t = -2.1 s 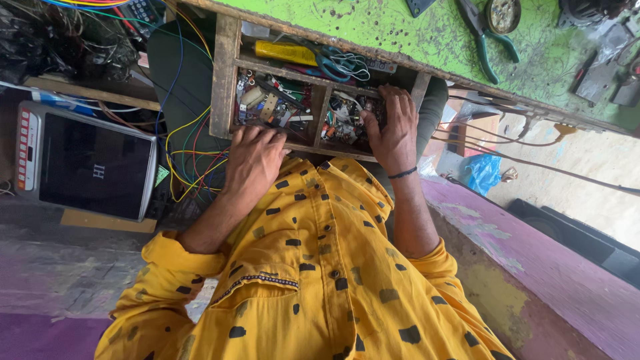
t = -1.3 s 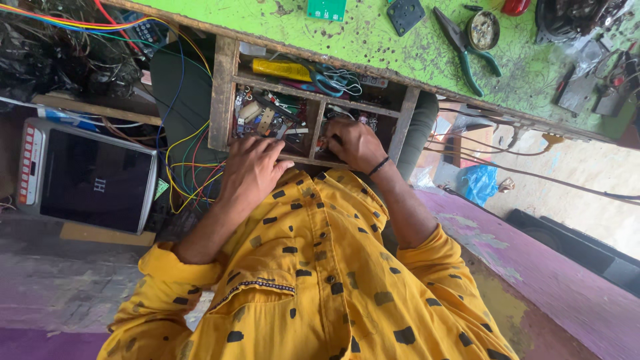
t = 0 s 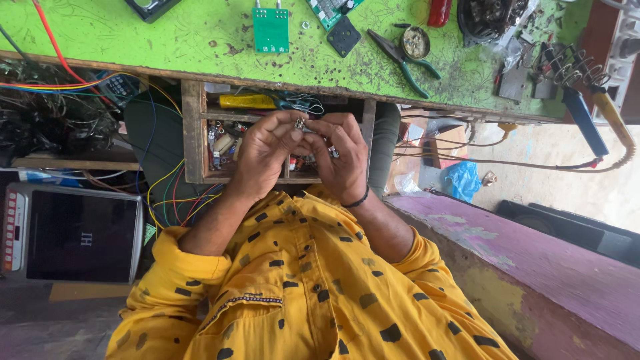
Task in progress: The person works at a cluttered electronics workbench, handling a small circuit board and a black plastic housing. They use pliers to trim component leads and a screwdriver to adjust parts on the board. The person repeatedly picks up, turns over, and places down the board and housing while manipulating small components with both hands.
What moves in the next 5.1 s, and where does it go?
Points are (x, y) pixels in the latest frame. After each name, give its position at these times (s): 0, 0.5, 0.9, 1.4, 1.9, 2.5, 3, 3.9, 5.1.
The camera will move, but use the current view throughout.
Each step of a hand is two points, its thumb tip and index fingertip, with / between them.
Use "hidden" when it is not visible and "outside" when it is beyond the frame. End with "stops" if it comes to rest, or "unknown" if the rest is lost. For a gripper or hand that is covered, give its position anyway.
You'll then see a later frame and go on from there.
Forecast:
green-handled pliers: (402, 61) (402, 61) (416, 59) (336, 141) (328, 143) (328, 147) (327, 144) (319, 157) (451, 65)
small metal potentiometer: (301, 124) (261, 108) (261, 114) (285, 125) (294, 134) (295, 135) (295, 139) (294, 136) (334, 64)
left hand: (298, 133)/(306, 117) (256, 118)/(262, 101) (252, 117)/(270, 104) (283, 131)/(293, 117) (292, 143)/(300, 124) (293, 145)/(301, 127) (294, 148)/(300, 128) (293, 145)/(300, 129) (348, 71)/(334, 63)
right hand: (312, 134)/(311, 121) (392, 67)/(423, 55) (414, 68)/(433, 70) (335, 156)/(331, 170) (322, 153)/(335, 152) (319, 156)/(335, 157) (321, 151)/(339, 156) (318, 165)/(319, 163) (437, 64)/(457, 54)

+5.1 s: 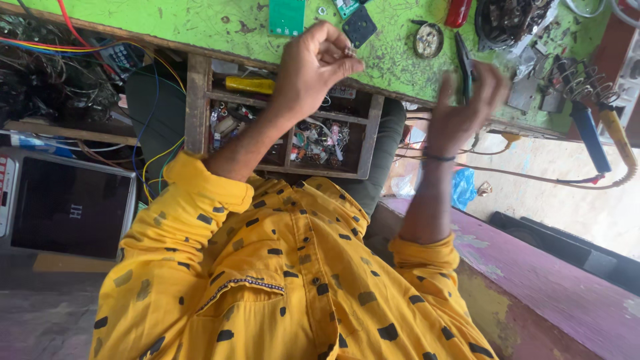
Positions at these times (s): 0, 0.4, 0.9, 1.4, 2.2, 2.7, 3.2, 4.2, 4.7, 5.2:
small metal potentiometer: (349, 52) (342, 62) (414, 23) (392, 47) hidden hidden hidden hidden hidden (361, 53)
small green circuit board with two knob shafts: (286, 16) (286, 16) (293, 5) (297, 22) (308, 20) (310, 15) (312, 23) (318, 46) (318, 48) (319, 37)
small black square plate: (360, 27) (360, 27) (360, 27) (361, 31) (342, 9) (345, 14) (340, 19) (345, 38) (343, 42) (348, 39)
left hand: (362, 61)/(348, 51) (350, 68)/(344, 59) (303, 16)/outside (294, 35)/(302, 4) (326, 64)/(323, 4) (320, 56)/outside (336, 72)/outside (341, 94)/(330, 17) (338, 98)/(321, 27) (337, 77)/(332, 12)
right hand: (452, 63)/(474, 55) (348, 75)/(356, 57) (422, 30)/(420, 13) (365, 37)/(383, 30) (343, 19)/(347, 3) (346, 23)/(347, 7) (338, 28)/(340, 14) (319, 54)/(335, 29) (315, 55)/(333, 38) (327, 46)/(342, 28)

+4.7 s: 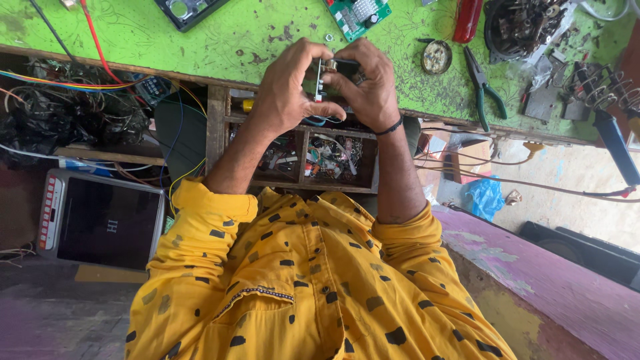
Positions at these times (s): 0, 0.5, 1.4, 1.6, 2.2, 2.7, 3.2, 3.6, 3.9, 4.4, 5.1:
small metal potentiometer: hidden (365, 78) (343, 69) (340, 66) (340, 62) stops
small green circuit board with two knob shafts: (320, 79) (321, 70) (312, 63) stops
small black square plate: (347, 69) (351, 67) (331, 58) (330, 55) (333, 56) (332, 61) (334, 60) stops
left hand: (343, 121)/(325, 57) (341, 102)/(334, 43) (328, 106)/(325, 37) (326, 110)/(323, 38) (325, 117)/(322, 44) (318, 109)/(321, 48) (315, 107)/(323, 46) stops
right hand: (321, 81)/(338, 65) (332, 73)/(346, 56) (335, 72)/(351, 67) (333, 71)/(345, 60) (324, 70)/(349, 67) (338, 72)/(345, 67) (340, 66)/(346, 64) (340, 68)/(357, 42) (334, 72)/(344, 53) (334, 72)/(341, 55) (339, 71)/(359, 39)

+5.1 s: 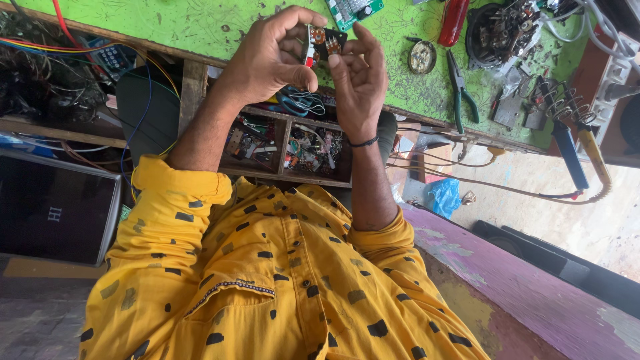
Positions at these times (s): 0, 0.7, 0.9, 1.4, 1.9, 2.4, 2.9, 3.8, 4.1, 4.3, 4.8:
small metal potentiometer: (333, 46) (337, 48) (337, 51) (341, 46) (338, 45) (340, 45) (338, 50) (327, 46) (321, 34) (321, 32) hidden
small green circuit board with two knob shafts: (311, 46) (312, 49) (311, 49) (320, 47) (319, 49) (318, 49) (315, 45) (279, 29) (279, 30) (280, 31) (286, 27)
small black square plate: (334, 43) (341, 44) (342, 45) (343, 45) (341, 41) (342, 41) (343, 45) (327, 43) (324, 26) stops
left hand: (313, 94)/(319, 26) (323, 97)/(328, 24) (324, 94)/(329, 21) (321, 100)/(328, 16) (326, 90)/(329, 19) (321, 95)/(328, 21) (318, 71)/(322, 28) (243, 4)/(298, 2) (245, 4)/(298, 4) (246, 5)/(300, 6) (257, 13)/outside
right hand: (334, 58)/(358, 27) (333, 57)/(346, 42) (333, 58)/(347, 44) (339, 55)/(355, 32) (339, 54)/(350, 28) (338, 54)/(351, 28) (335, 59)/(347, 35) (330, 54)/(343, 24) (324, 44)/(341, 13) (323, 43)/(338, 14) (327, 39)/(350, 10)

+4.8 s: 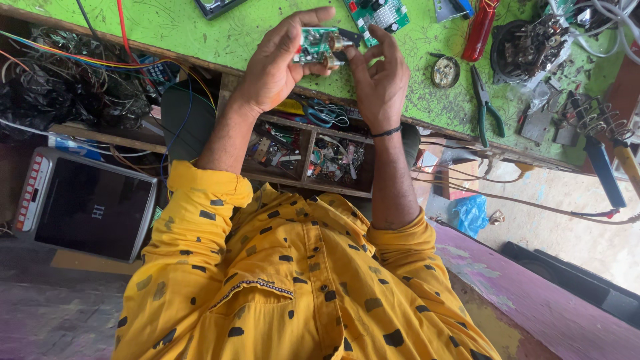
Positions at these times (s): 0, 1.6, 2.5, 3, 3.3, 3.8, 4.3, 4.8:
small green circuit board with two knob shafts: (315, 45) (379, 56) (375, 56) (399, 45) (398, 46) stops
long black plastic housing: (218, 6) hidden (275, 6) outside outside (276, 1) (273, 10) (277, 11)
right hand: (352, 55)/(375, 29) (360, 76)/(407, 28) (355, 76)/(402, 33) (393, 65)/(424, 31) (391, 65)/(424, 31) (387, 65)/(419, 31) (385, 68)/(416, 34) (389, 67)/(415, 37)

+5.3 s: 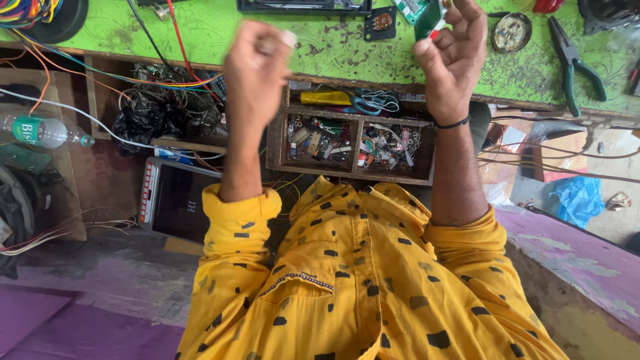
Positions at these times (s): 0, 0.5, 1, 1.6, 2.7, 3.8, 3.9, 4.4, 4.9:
small metal potentiometer: (382, 21) (382, 21) (387, 35) (388, 40) hidden hidden hidden hidden hidden
small green circuit board with two knob shafts: (428, 20) (315, 66) (347, 39) (338, 36) (338, 53) (318, 55) (322, 55) stops
small black square plate: (380, 23) (380, 23) (383, 23) (369, 31) (374, 50) (352, 20) stops
left hand: (289, 35)/(275, 23) (320, 82)/(327, 53) (369, 40)/(359, 27) (357, 32)/(349, 37) (365, 52)/(355, 50) (313, 26)/(341, 7) (318, 25)/(344, 10) (321, 23)/(341, 11) (323, 21)/(340, 13)
right hand: (412, 49)/outside (381, 35)/(385, 6) (376, 46)/(395, 27) (391, 39)/(403, 27) (380, 45)/(371, 54) (366, 30)/(369, 14) (365, 32)/(366, 21) (364, 37)/(368, 27) (367, 34)/(363, 25)

